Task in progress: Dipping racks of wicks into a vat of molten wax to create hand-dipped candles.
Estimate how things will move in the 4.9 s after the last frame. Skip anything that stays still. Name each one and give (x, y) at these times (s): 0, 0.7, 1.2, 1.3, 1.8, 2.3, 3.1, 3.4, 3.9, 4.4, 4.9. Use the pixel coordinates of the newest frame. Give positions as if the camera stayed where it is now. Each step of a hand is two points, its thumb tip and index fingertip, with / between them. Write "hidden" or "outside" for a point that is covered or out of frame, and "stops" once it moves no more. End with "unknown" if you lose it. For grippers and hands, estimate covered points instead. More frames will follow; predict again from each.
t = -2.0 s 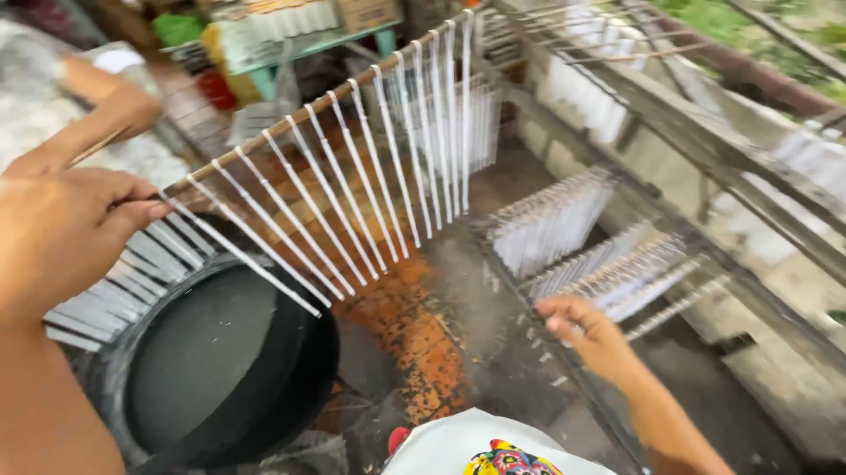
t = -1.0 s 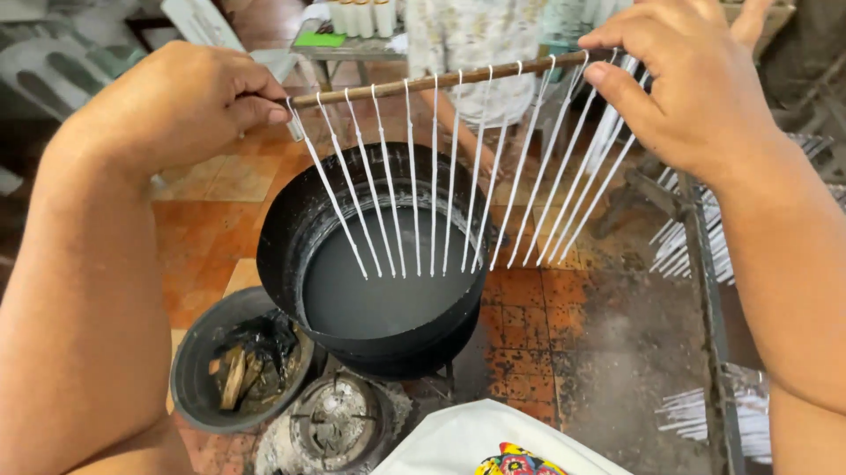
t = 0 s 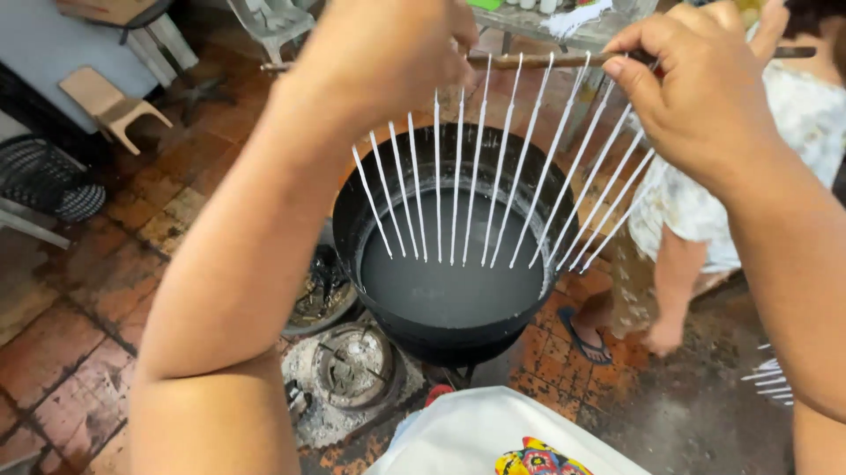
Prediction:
wooden rod with hanging white wicks: (496, 139) (467, 192) (463, 250) (463, 248) (451, 248) (451, 245) (460, 151) (447, 101) (449, 139) (450, 176) (451, 210)
left hand: (460, 83)/(462, 66) (435, 184)/(431, 177) (438, 240)/(437, 234) (440, 237)/(438, 233) (440, 244)/(438, 243) (437, 244)/(435, 244) (433, 141)/(430, 139) (412, 61)/(413, 61) unknown
right hand: (614, 59)/(617, 59) (543, 203)/(566, 171) (518, 264)/(517, 260) (516, 273)/(514, 274) (516, 271)/(515, 267) (518, 271)/(516, 268) (512, 269)/(514, 268) (513, 270)/(510, 270) (511, 269)/(509, 270) (508, 268)/(506, 275) (520, 266)/(517, 286)

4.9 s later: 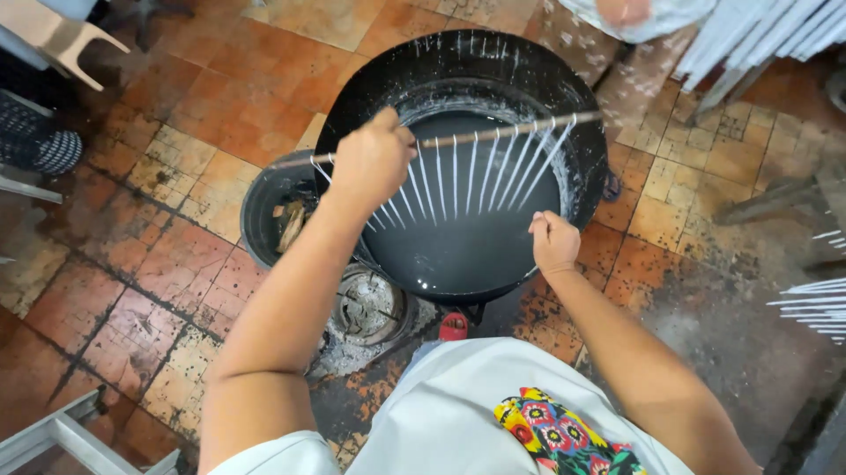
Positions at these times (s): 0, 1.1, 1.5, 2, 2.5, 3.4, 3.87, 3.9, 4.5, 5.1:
wooden rod with hanging white wicks: (456, 161) (463, 227) (462, 205) (462, 152) (446, 135) (438, 136) (425, 132) (424, 132) (429, 152) (454, 156)
left hand: (406, 156)/(405, 145) (443, 224)/(440, 226) (437, 198)/(435, 195) (416, 118)/(403, 122) (398, 80)/(395, 73) (368, 79)/(365, 80) unknown
right hand: (538, 213)/(535, 235) (549, 221)/(538, 241) (564, 221)/(549, 234) (705, 97)/(695, 98) (574, 46)/(575, 29) (564, 27)/(574, 19) (578, 19)/(589, 11) (579, 20)/(588, 9) (568, 40)/(578, 30) (678, 121)/(702, 57)

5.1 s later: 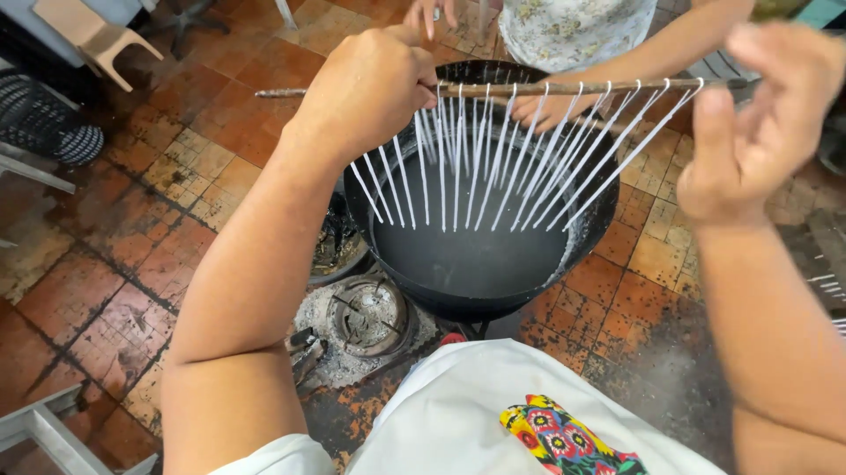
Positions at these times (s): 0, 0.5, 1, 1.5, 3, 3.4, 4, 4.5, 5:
wooden rod with hanging white wicks: (496, 139) (506, 133) (497, 136) (492, 142) (470, 221) (469, 228) (479, 197) (488, 188) (482, 190)
left hand: (430, 89)/(424, 88) (431, 92)/(424, 90) (423, 99)/(418, 94) (423, 105)/(418, 100) (447, 218)/(445, 217) (446, 223)/(444, 226) (442, 191)/(440, 186) (436, 159)/(435, 152) (423, 149)/(425, 148)
right hand: (709, 88)/(730, 37) (595, 251)/(582, 253) (538, 268)/(527, 284) (531, 278)/(523, 268) (518, 290)/(520, 288) (520, 290)/(522, 290) (545, 309)/(543, 303) (637, 345)/(635, 339) (704, 173)/(715, 141)

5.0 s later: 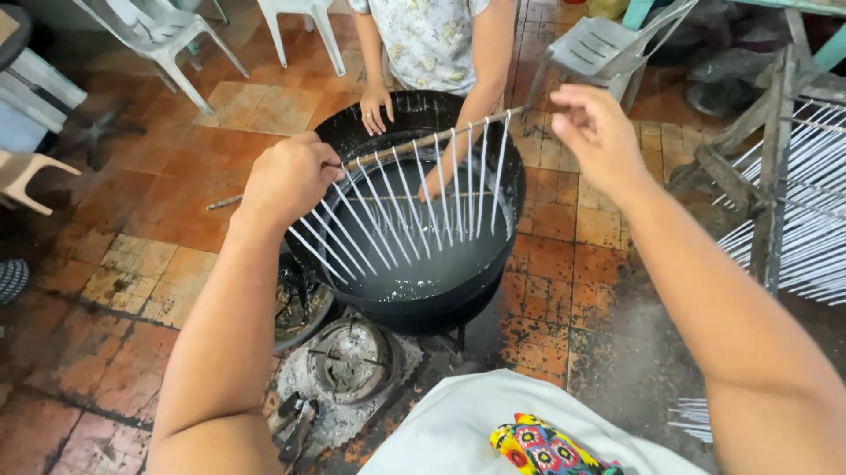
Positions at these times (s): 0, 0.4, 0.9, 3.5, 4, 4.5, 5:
wooden rod with hanging white wicks: (397, 191) (369, 178) (364, 164) outside outside outside outside
left hand: (334, 170)/(336, 169) (308, 145)/(305, 150) (292, 125)/(289, 131) outside outside outside outside
right hand: (555, 125)/(554, 99) (504, 106)/(500, 104) (497, 90)/(493, 85) outside outside unknown

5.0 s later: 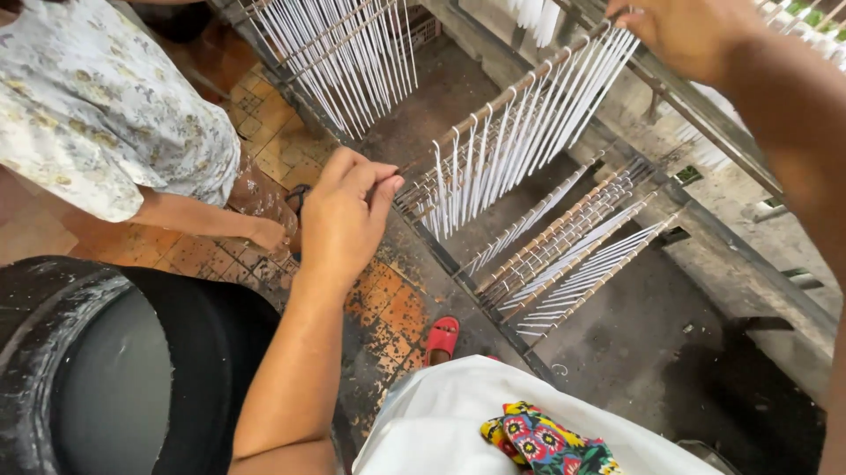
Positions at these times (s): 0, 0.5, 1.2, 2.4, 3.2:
wooden rod with hanging white wicks: (509, 125) (496, 181) (502, 189) stops
left hand: (401, 178)/(394, 173) (427, 229)/(423, 226) (437, 245)/(432, 243) (438, 246)/(433, 243) (471, 264)/(466, 259)
right hand: (620, 32)/(615, 29) (557, 135)/(555, 126) (541, 159)/(543, 154) (545, 163)/(543, 157) (642, 242)/(647, 230)

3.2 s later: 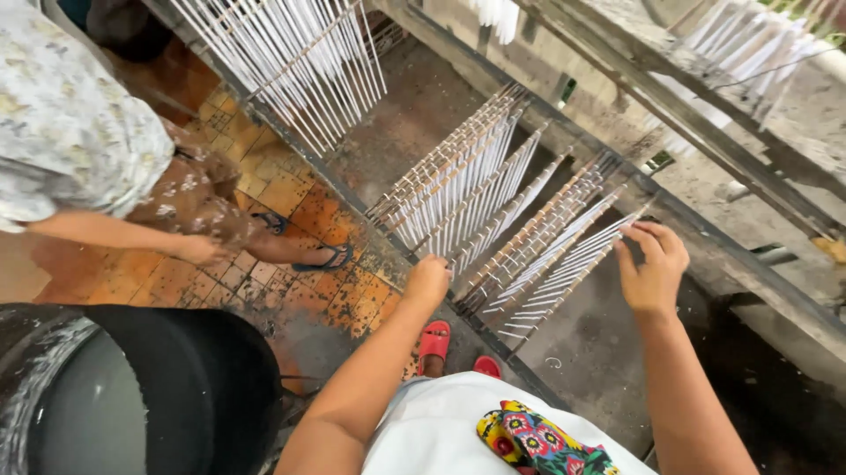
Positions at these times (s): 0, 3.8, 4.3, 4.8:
right hand: (617, 239)/(620, 227) outside outside outside

